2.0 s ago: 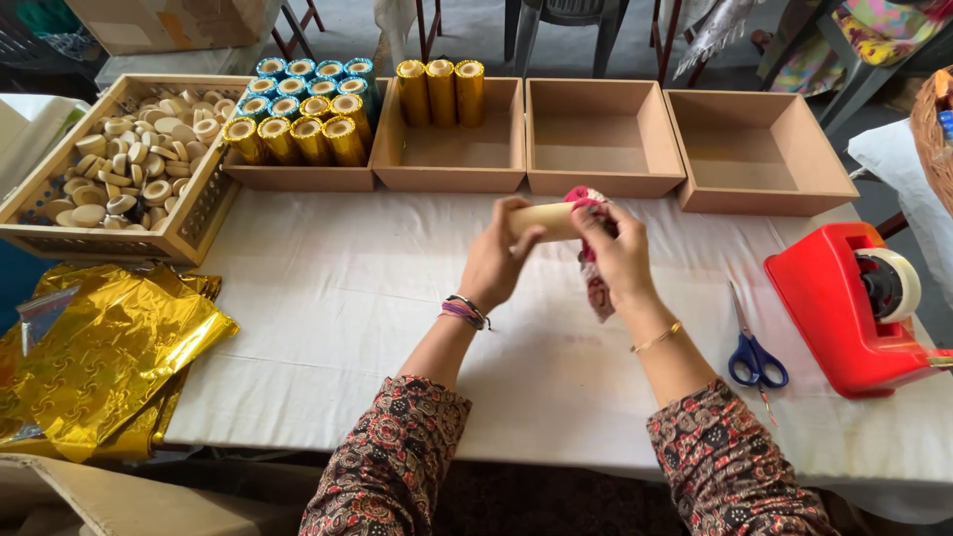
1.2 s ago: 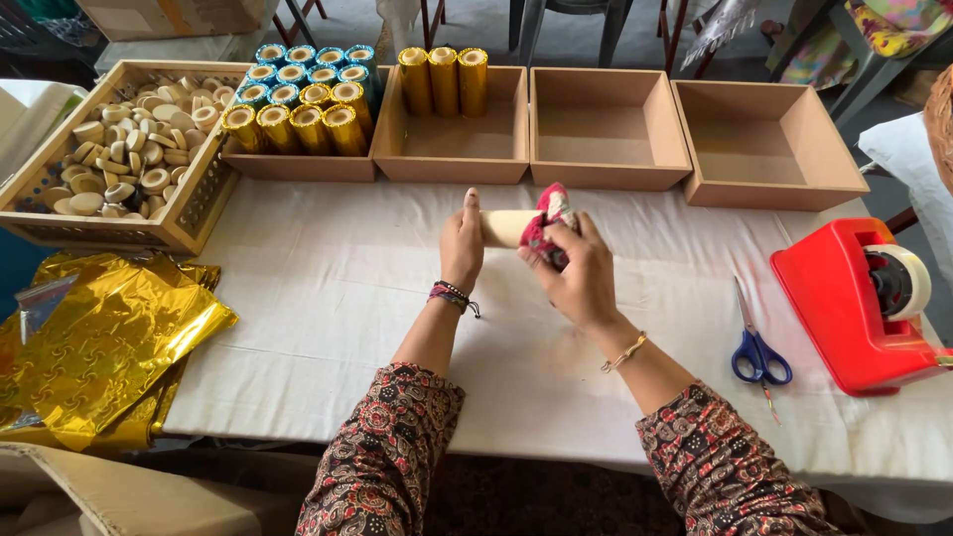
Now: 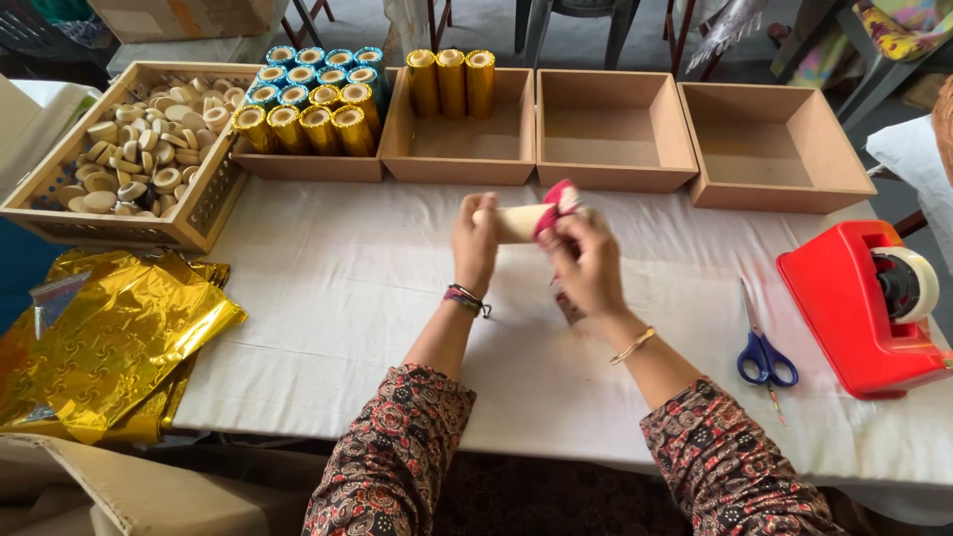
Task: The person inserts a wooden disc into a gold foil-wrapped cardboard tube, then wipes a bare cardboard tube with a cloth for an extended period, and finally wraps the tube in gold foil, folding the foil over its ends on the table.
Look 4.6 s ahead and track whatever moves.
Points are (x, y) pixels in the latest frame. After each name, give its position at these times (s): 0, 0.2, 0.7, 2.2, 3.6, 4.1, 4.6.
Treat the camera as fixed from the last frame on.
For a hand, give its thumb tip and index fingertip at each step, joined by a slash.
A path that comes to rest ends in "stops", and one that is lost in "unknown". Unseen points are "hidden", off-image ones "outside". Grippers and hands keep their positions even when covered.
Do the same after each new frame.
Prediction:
bare cardboard tube: (521, 222) (556, 211) (555, 211) (527, 227) (574, 208) (568, 211) (563, 209)
red patterned cloth: (560, 220) (596, 232) (598, 222) (561, 223) (611, 224) (606, 227) (604, 232)
left hand: (493, 201)/(498, 201) (551, 229)/(538, 188) (539, 209)/(531, 205) (496, 200)/(511, 218) (568, 225)/(551, 194) (559, 225)/(545, 195) (554, 220)/(539, 195)
right hand: (548, 228)/(560, 231) (594, 197)/(585, 199) (587, 207)/(592, 207) (545, 233)/(565, 222) (599, 194)/(598, 197) (591, 201)/(591, 200) (587, 212)/(589, 205)

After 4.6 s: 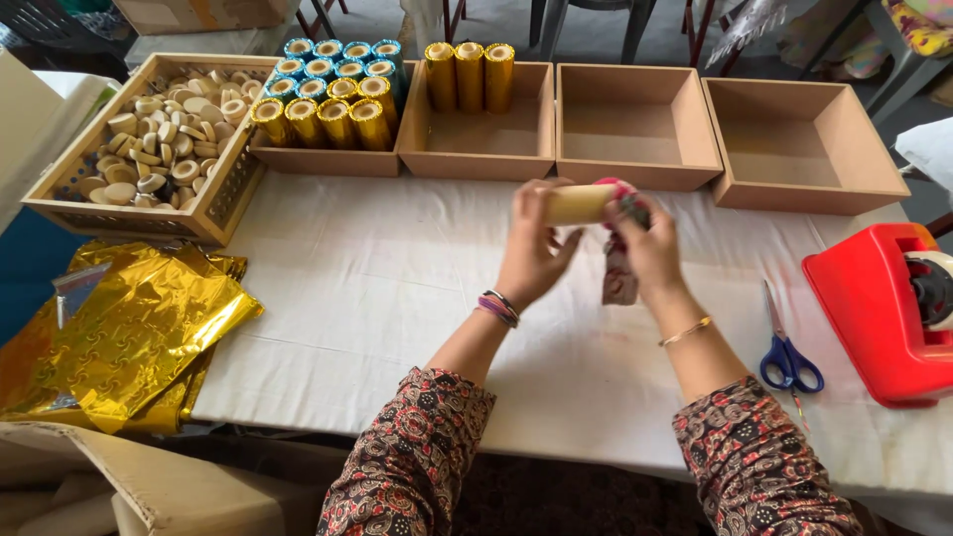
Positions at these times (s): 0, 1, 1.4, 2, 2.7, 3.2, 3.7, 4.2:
bare cardboard tube: (579, 204) (560, 213) (547, 224) (538, 225) (574, 211) (556, 216) (547, 218) (550, 222)
red patterned cloth: (621, 228) (608, 224) (586, 235) (578, 227) (624, 224) (602, 224) (588, 216) (589, 219)
left hand: (570, 214)/(556, 189) (529, 195)/(531, 196) (522, 192)/(522, 198) (498, 192)/(518, 213) (567, 220)/(560, 197) (547, 208)/(537, 196) (514, 198)/(523, 197) (523, 194)/(530, 212)
right hand: (604, 208)/(605, 200) (588, 214)/(596, 207) (573, 227)/(581, 224) (561, 232)/(579, 219) (609, 198)/(608, 195) (583, 210)/(591, 203) (570, 226)/(583, 214) (566, 233)/(588, 218)

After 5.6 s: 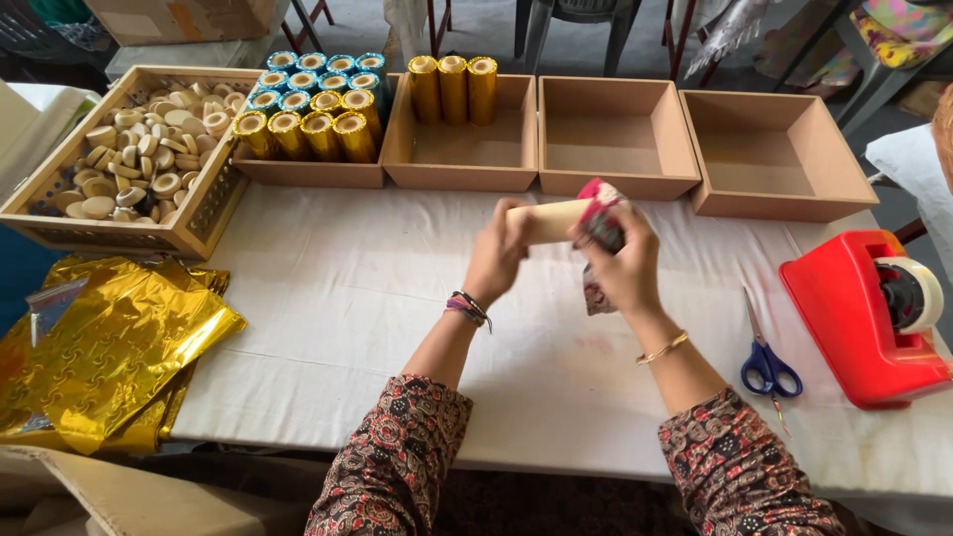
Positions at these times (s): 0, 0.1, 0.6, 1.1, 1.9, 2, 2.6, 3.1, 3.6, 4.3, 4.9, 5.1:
bare cardboard tube: (549, 222) (531, 235) (526, 231) (533, 233) (566, 221) (561, 221) (576, 243) (548, 243) (541, 245) (517, 252) (543, 241) (547, 257)
red patterned cloth: (600, 226) (571, 232) (568, 228) (573, 227) (605, 243) (608, 229) (621, 225) (583, 208) (555, 240) (534, 241) (568, 223) (562, 251)
left hand: (523, 216)/(527, 206) (493, 207)/(505, 234) (488, 203)/(503, 230) (499, 206)/(512, 232) (576, 233)/(550, 199) (569, 235)/(537, 210) (571, 242)/(576, 232) (544, 230)/(529, 197) (533, 225)/(530, 220) (506, 206)/(515, 210) (537, 215)/(543, 213) (531, 213)/(544, 213)
right hand: (569, 233)/(581, 217) (540, 260)/(566, 243) (546, 249)/(565, 230) (549, 245)/(570, 226) (598, 210)/(589, 211) (586, 214)/(597, 211) (601, 220)/(611, 223) (576, 239)/(567, 205) (564, 238)/(546, 221) (525, 272)/(527, 230) (535, 265)/(553, 200) (551, 250)/(555, 201)

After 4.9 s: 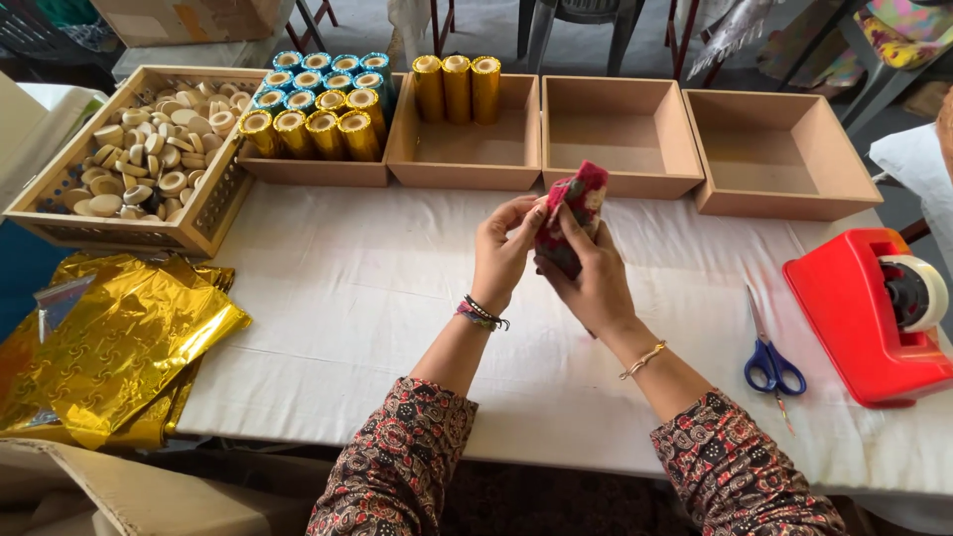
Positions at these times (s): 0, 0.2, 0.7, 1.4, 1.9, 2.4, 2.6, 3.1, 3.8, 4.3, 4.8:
red patterned cloth: (573, 220) (567, 248) (567, 249) (562, 237) (558, 240) (564, 246) (556, 242) (566, 232) (565, 252) (555, 245) (554, 244)
right hand: (540, 262)/(558, 197) (556, 248)/(560, 198) (546, 265)/(553, 205) (539, 268)/(557, 193) (540, 274)/(557, 194) (549, 271)/(553, 199) (540, 275)/(551, 202) (541, 276)/(558, 195) (546, 277)/(555, 199) (538, 277)/(556, 199) (533, 273)/(555, 199)

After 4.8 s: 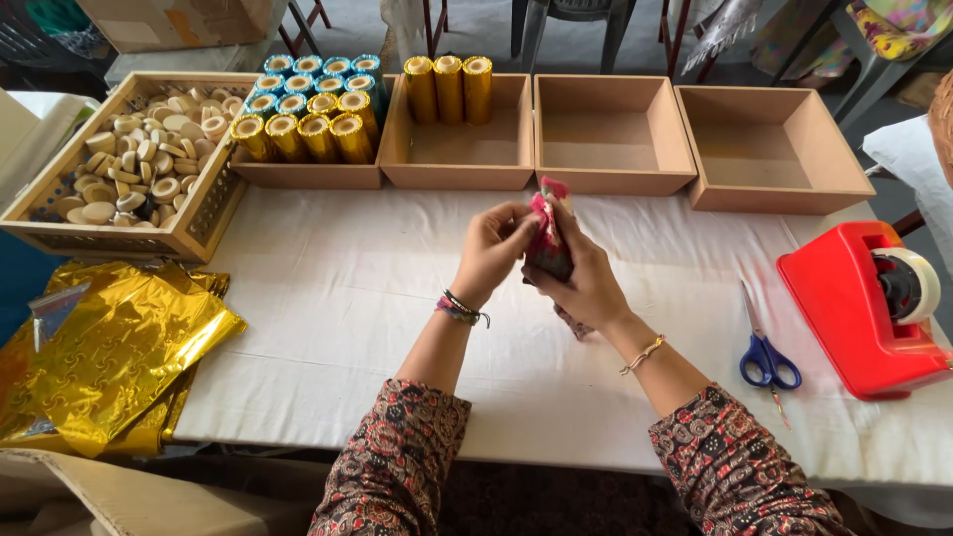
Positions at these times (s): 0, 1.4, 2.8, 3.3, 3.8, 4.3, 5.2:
bare cardboard tube: (539, 247) (529, 253) (537, 243) (543, 243) (527, 221) (555, 225) (539, 240)
red patterned cloth: (549, 241) (556, 249) (564, 245) (555, 235) (564, 231) (595, 208) (549, 233)
left hand: (533, 215)/(540, 214) (515, 208)/(527, 214) (526, 212)/(539, 210) (539, 225)/(541, 221) (495, 197)/(506, 193) (516, 212)/(523, 220) (534, 216)/(538, 219)
right hand: (529, 271)/(549, 197) (529, 275)/(538, 201) (536, 277)/(549, 199) (529, 277)/(548, 194) (541, 241)/(542, 208) (604, 213)/(590, 216) (533, 280)/(544, 205)

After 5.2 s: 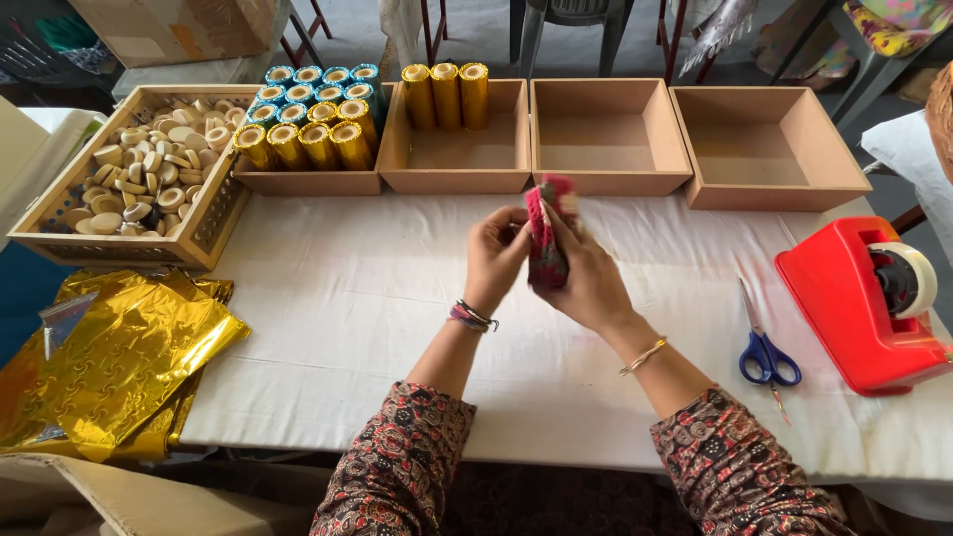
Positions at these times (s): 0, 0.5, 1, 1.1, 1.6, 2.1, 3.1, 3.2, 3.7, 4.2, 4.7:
bare cardboard tube: (539, 243) (541, 240) (534, 235) (548, 235) (531, 238) (572, 238) (538, 225) (539, 226) (534, 236) (551, 225) (555, 214)
red patterned cloth: (549, 235) (554, 232) (562, 251) (579, 248) (569, 228) (608, 212) (585, 209) (586, 208) (573, 224) (599, 225) (599, 230)
left hand: (534, 219)/(538, 222) (534, 217)/(539, 216) (514, 210)/(517, 206) (533, 219)/(525, 209) (539, 219)/(494, 174) (584, 257)/(574, 211) (515, 211)/(521, 216) (514, 208)/(521, 221) (505, 212)/(515, 230) (533, 228)/(530, 216) (557, 236)/(541, 201)
right hand: (534, 283)/(543, 208) (532, 283)/(547, 202) (543, 251)/(532, 233) (573, 225)/(551, 235) (552, 265)/(549, 219) (608, 209)/(594, 204) (556, 235)/(574, 222) (560, 232)/(576, 220) (546, 244)/(565, 228) (594, 208)/(579, 209) (592, 205)/(583, 203)

